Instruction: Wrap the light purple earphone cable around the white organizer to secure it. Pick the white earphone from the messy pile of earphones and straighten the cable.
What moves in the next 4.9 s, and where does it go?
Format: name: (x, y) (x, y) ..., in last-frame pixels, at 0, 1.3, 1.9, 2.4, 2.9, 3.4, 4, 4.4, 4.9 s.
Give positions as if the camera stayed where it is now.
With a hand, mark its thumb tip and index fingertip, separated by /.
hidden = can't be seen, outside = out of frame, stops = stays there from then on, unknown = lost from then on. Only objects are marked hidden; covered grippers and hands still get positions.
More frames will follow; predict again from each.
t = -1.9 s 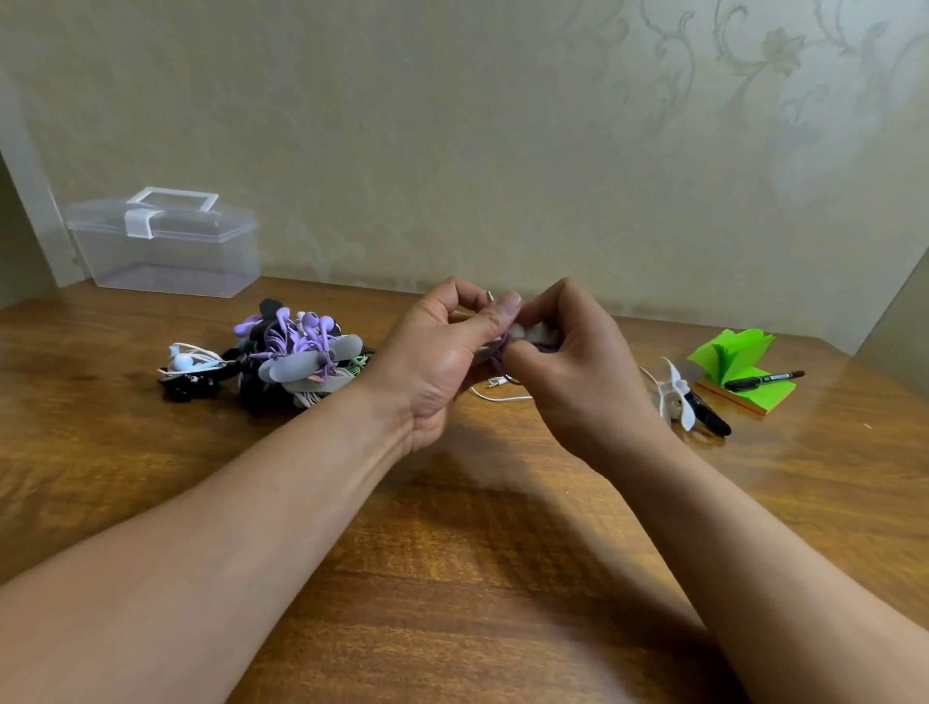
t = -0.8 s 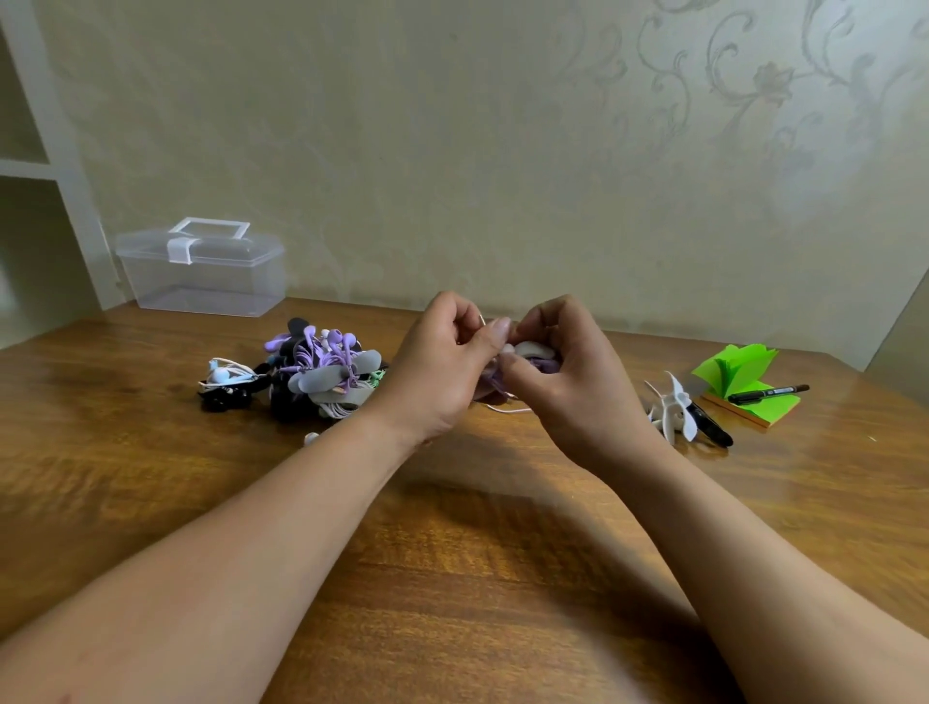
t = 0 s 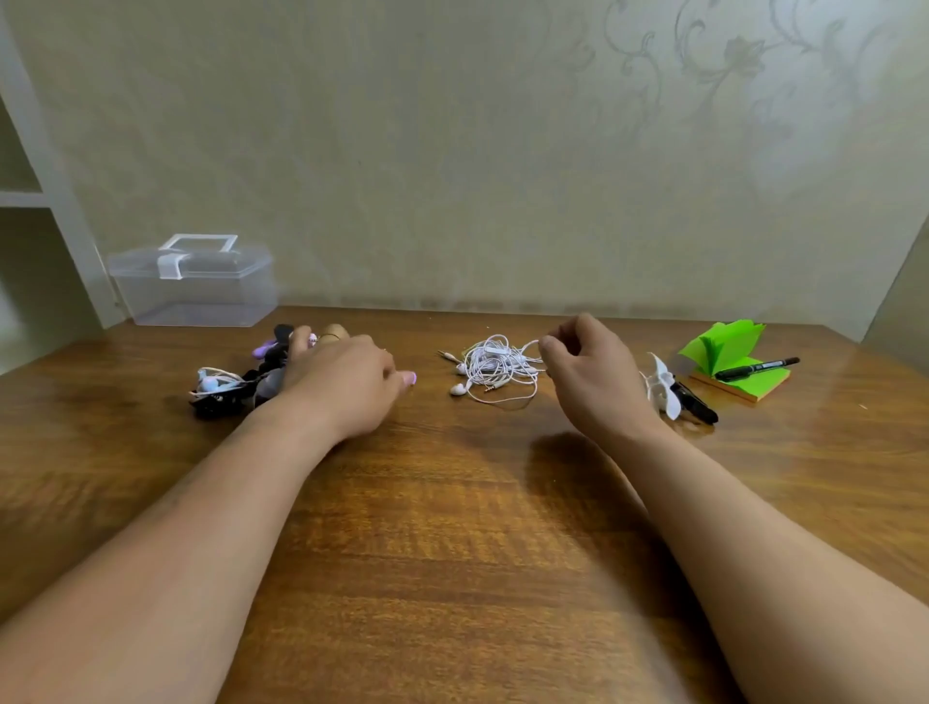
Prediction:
light purple earphone on white organizer: (406, 379) (374, 389) stops
white earphone: (489, 370) (467, 315) (432, 338) (467, 403) (494, 310) (472, 369) (468, 404) (438, 399) (425, 393)
left hand: (403, 361)/(394, 378) (457, 247)/(468, 260) (415, 297)/(446, 296) (492, 332)/(513, 370) (418, 295)/(422, 321) (328, 264)/(354, 289) (369, 251)/(394, 322) (386, 268)/(407, 326) (381, 278)/(405, 318)
right hand: (552, 338)/(550, 346) (485, 362)/(461, 393) (527, 348)/(543, 380) (511, 325)/(506, 352) (581, 287)/(576, 305) (730, 246)/(739, 272) (603, 301)/(617, 338) (558, 377)/(496, 359) (489, 367)/(497, 390)

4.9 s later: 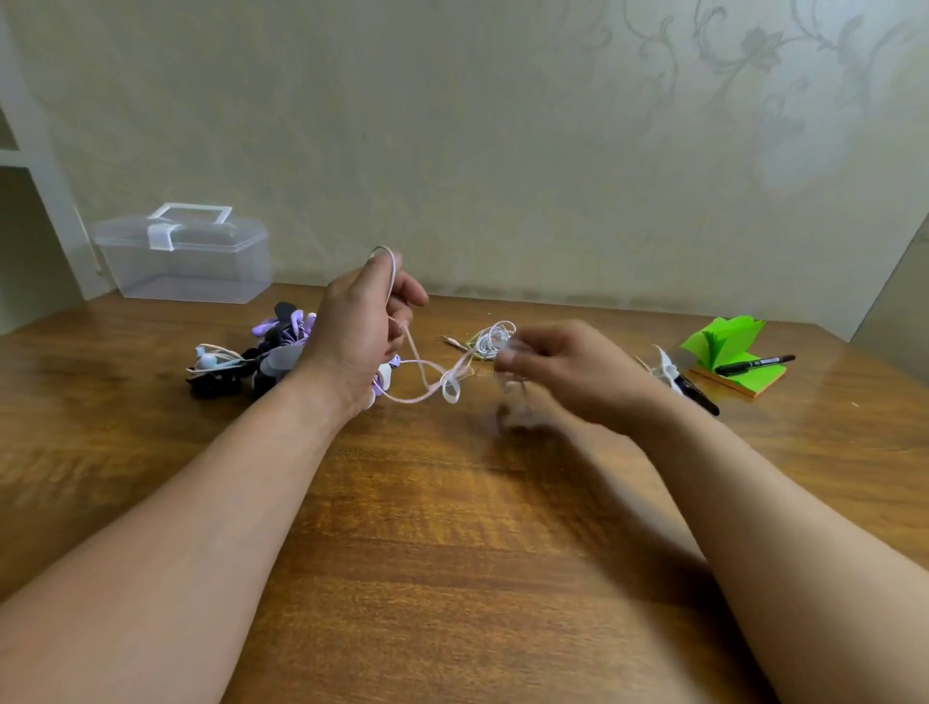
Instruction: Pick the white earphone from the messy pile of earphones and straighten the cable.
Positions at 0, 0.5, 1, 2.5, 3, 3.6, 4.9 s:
white earphone: (436, 377) (510, 397) (466, 374) (525, 397) (470, 337) (441, 347) (498, 371)
left hand: (395, 258)/(418, 301) (449, 329)/(493, 303) (476, 326)/(473, 335) (544, 373)/(521, 323) (408, 224)/(426, 265) (369, 242)/(379, 276) (491, 315)/(453, 352)
right hand: (499, 354)/(507, 377) (542, 311)/(527, 337) (534, 332)/(530, 348) (557, 282)/(520, 287) (577, 328)/(567, 350) (611, 296)/(607, 279) (571, 279)/(561, 282)

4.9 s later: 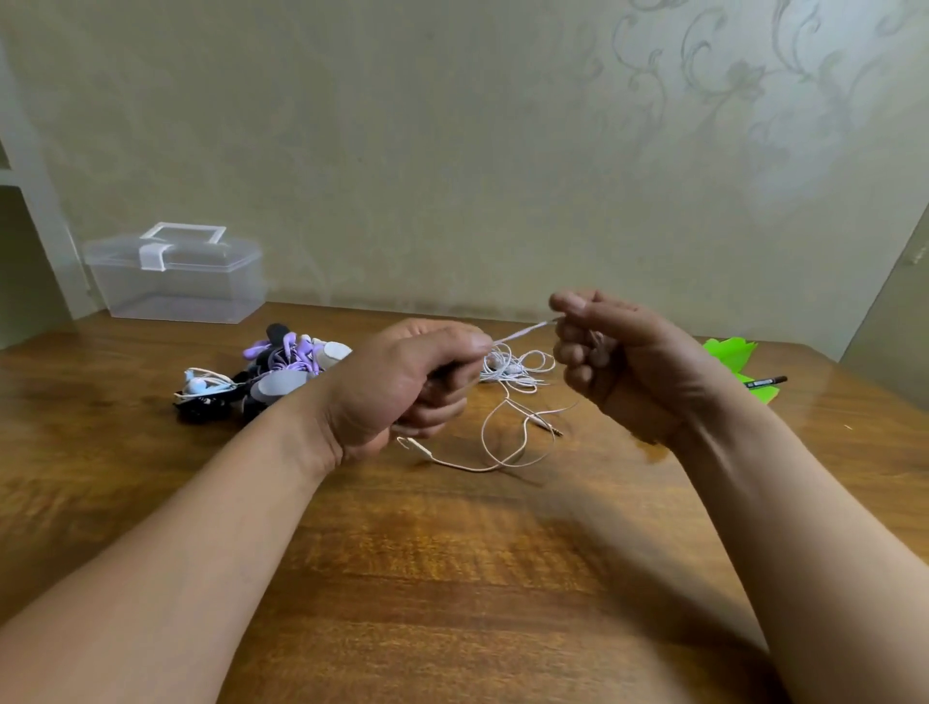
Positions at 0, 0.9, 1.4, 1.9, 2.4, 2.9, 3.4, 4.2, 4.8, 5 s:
white earphone: (493, 399) (468, 414) (502, 424) (517, 406) (496, 389) (519, 389) (536, 391) (526, 396) (505, 385) (530, 403)
left hand: (486, 342)/(448, 381) (478, 322)/(508, 340) (459, 314)/(429, 328) (500, 332)/(501, 372) (471, 338)/(492, 306) (518, 376)/(550, 356) (533, 383)/(546, 415) (523, 401)/(503, 446) (501, 381)/(520, 392) (539, 411)/(550, 444)
right hand: (566, 306)/(556, 308) (530, 313)/(506, 349) (493, 328)/(482, 359) (538, 319)/(526, 349) (487, 359)/(487, 386) (552, 305)/(546, 322) (550, 315)/(531, 312) (527, 352)/(524, 352) (508, 367)/(520, 389) (540, 331)/(546, 338)

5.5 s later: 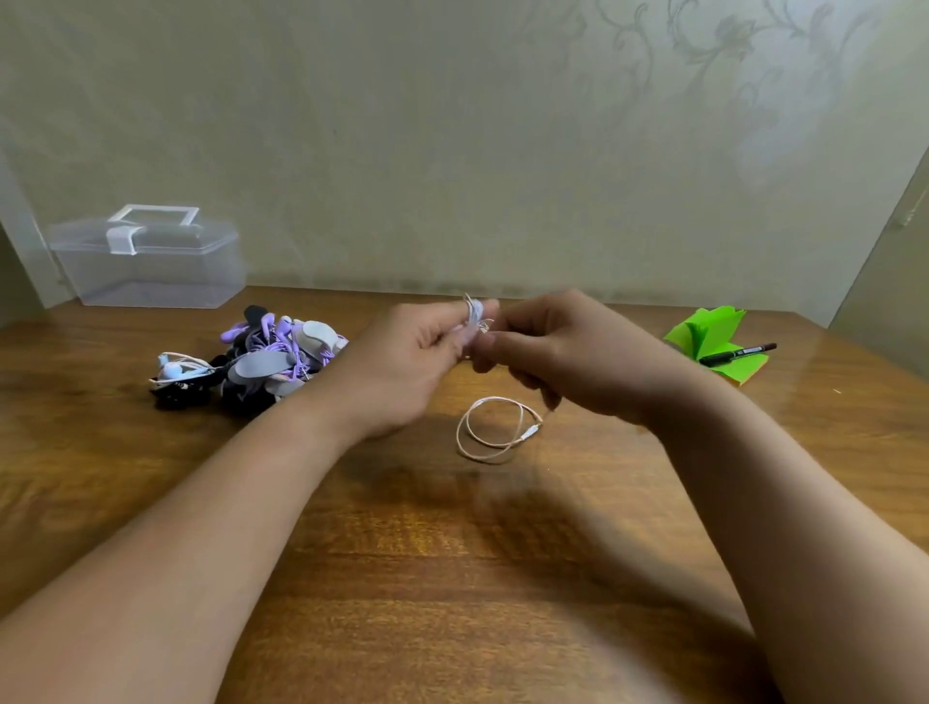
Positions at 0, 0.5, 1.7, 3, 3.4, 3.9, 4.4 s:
white earphone: (475, 322) (463, 287) (519, 336) (441, 288) (506, 340) (466, 285) (487, 322)
black cable organizer: (682, 384) (682, 384) (682, 384) (682, 384) (682, 384) (682, 384) (675, 348)
left hand: (466, 326)/(492, 329) (469, 297)/(500, 275) (513, 337)/(562, 347) (450, 292)/(472, 274) (499, 340)/(516, 385) (466, 293)/(493, 287) (487, 346)/(474, 361)
right hand: (477, 338)/(482, 368) (483, 334)/(469, 360) (505, 323)/(515, 345) (460, 337)/(457, 371) (519, 310)/(520, 322) (472, 332)/(457, 328) (515, 326)/(481, 336)

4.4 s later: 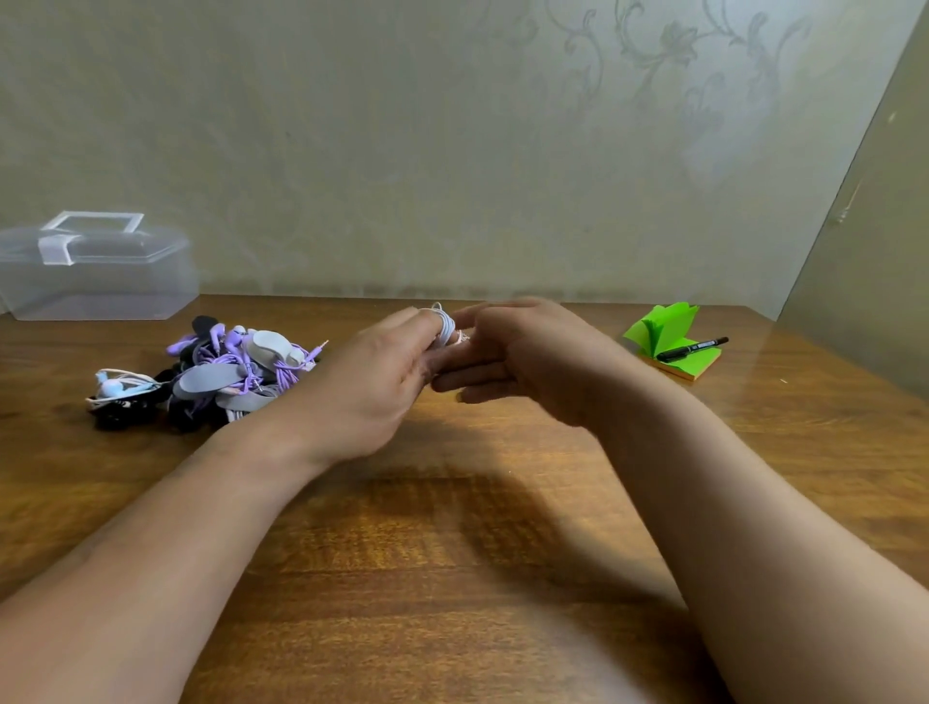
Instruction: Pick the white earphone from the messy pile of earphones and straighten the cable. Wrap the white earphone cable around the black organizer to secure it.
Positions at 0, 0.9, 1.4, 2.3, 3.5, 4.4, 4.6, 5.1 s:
white earphone: (443, 327) (399, 310) (390, 301) (405, 294) hidden (411, 260) (417, 263) (436, 272)
black cable organizer: (626, 347) (612, 286) (426, 339) (429, 324) (431, 342) (412, 282) (415, 279) (445, 281)
left hand: (443, 351)/(430, 366) (395, 282)/(376, 328) (377, 276)/(372, 321) (386, 269)/(386, 326) (423, 280)/(430, 324) (403, 264)/(406, 280) (413, 269)/(413, 279) (435, 277)/(438, 293)
right hand: (471, 330)/(438, 341) (608, 278)/(616, 267) (423, 316)/(441, 338) (442, 299)/(430, 327) (443, 295)/(440, 320) (430, 268)/(429, 250) (440, 259)/(441, 257) (452, 257)/(453, 253)

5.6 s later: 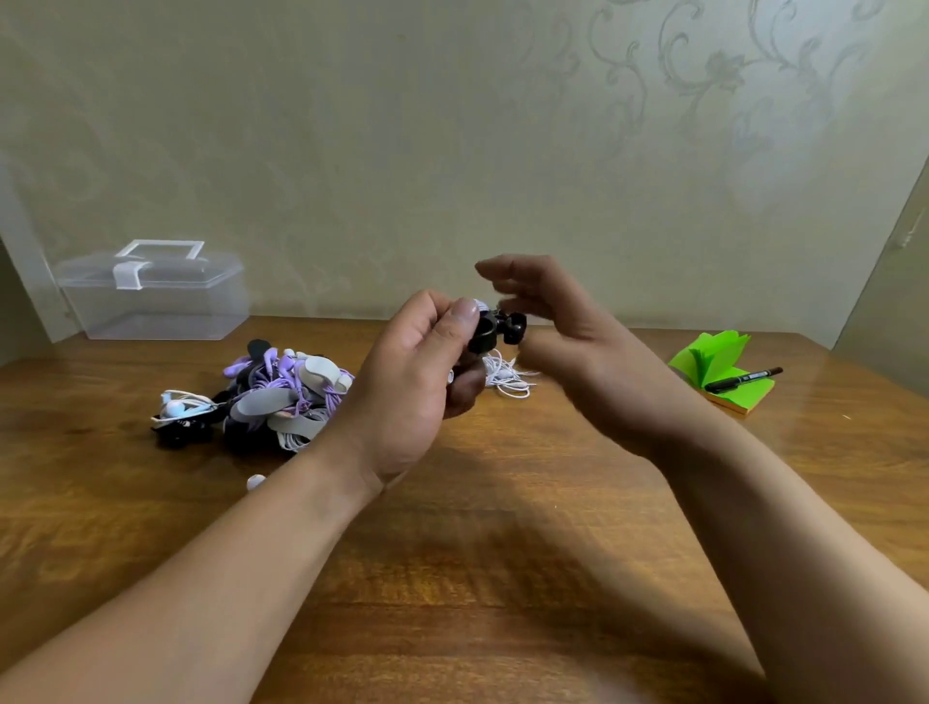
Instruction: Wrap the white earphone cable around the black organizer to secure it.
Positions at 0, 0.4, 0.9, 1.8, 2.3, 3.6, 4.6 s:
white earphone: (476, 308) (460, 360) (468, 344) (468, 344) (478, 334) (492, 386) (458, 361)
black cable organizer: (493, 329) (496, 332) (514, 338) (498, 330) (514, 333) (512, 358) (464, 337)
left hand: (469, 305)/(474, 333) (478, 329)/(481, 343) (485, 339)/(488, 348) (451, 321)/(486, 320) (479, 347)/(494, 343) (485, 365)/(494, 375) (455, 338)/(470, 346)
right hand: (518, 347)/(480, 281) (505, 323)/(491, 327) (495, 337)/(502, 335) (478, 339)/(497, 328) (496, 346)/(516, 340) (517, 368)/(487, 347) (477, 374)/(471, 360)

